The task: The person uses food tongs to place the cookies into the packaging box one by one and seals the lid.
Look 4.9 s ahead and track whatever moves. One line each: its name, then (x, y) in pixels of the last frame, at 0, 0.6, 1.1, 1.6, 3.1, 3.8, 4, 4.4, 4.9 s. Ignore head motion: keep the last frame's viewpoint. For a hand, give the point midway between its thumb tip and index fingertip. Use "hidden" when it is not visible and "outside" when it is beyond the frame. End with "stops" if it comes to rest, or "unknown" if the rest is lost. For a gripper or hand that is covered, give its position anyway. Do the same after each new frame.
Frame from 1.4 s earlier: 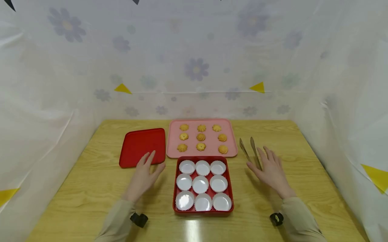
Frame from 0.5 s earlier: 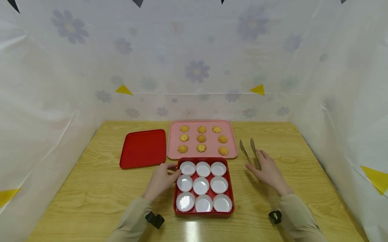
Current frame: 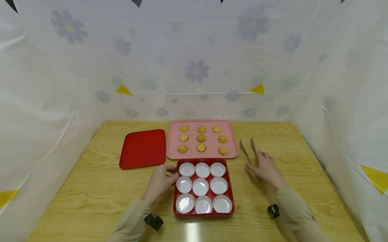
metal food tongs: (252, 155) (251, 155) (251, 155) (251, 150) (239, 153) (235, 152) stops
right hand: (254, 157) (251, 160) (252, 161) (255, 157) (243, 156) (238, 155) stops

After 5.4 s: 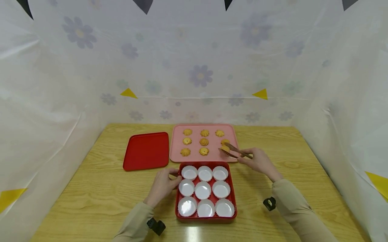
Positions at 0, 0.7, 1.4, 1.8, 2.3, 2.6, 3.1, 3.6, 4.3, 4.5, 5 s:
metal food tongs: (236, 152) (221, 156) (205, 170) (202, 170) (200, 171) (202, 170) (211, 169) (224, 161) (236, 152) stops
round golden cookie: (226, 149) (208, 153) (193, 169) (191, 170) (189, 173) stops
right hand: (240, 156) (226, 161) (210, 174) (208, 173) (206, 173) (208, 174) (215, 174) (227, 165) (239, 156) (238, 155) (236, 152)

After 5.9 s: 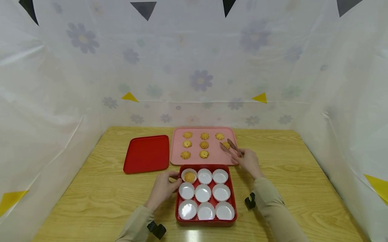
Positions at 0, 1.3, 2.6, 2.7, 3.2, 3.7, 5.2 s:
metal food tongs: (235, 152) (235, 152) (234, 150) (234, 150) (233, 153) (226, 164) (215, 173)
ridged golden cookie: (226, 145) (227, 145) (225, 144) (225, 144) (220, 146) (211, 161) (205, 175)
right hand: (236, 155) (237, 153) (238, 153) (238, 153) (237, 157) (231, 168) (222, 176)

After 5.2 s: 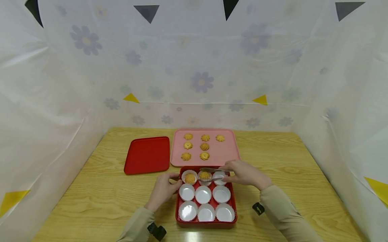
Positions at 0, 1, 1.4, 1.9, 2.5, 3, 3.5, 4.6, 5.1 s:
metal food tongs: (216, 175) (221, 171) (226, 160) (229, 154) (231, 146) (230, 141) stops
right hand: (222, 178) (226, 174) (231, 165) (235, 158) (235, 149) (233, 145) stops

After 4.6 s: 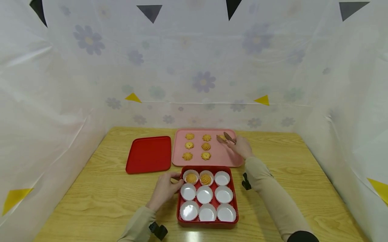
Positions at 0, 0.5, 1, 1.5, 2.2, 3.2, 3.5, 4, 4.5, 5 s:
metal food tongs: (230, 141) (230, 141) (232, 141) (237, 143) (244, 151) (240, 168) (238, 170) (234, 172) stops
flower-shaped golden cookie: (222, 138) (223, 138) (224, 137) (226, 137) (229, 144) (224, 168) (223, 172) (222, 175) stops
right hand: (231, 146) (233, 147) (234, 145) (240, 145) (249, 155) (247, 170) (244, 172) (240, 173) (237, 175) (237, 176)

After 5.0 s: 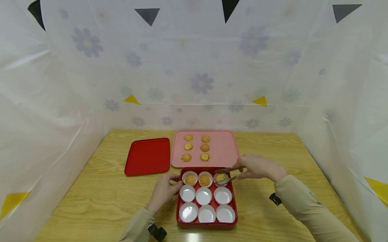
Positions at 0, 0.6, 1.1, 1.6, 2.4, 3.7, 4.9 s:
metal food tongs: (230, 173) (231, 174) (231, 172) (229, 166) (218, 159) (214, 157) (214, 157)
right hand: (236, 176) (235, 177) (236, 175) (235, 169) (223, 164) (218, 162) (218, 160)

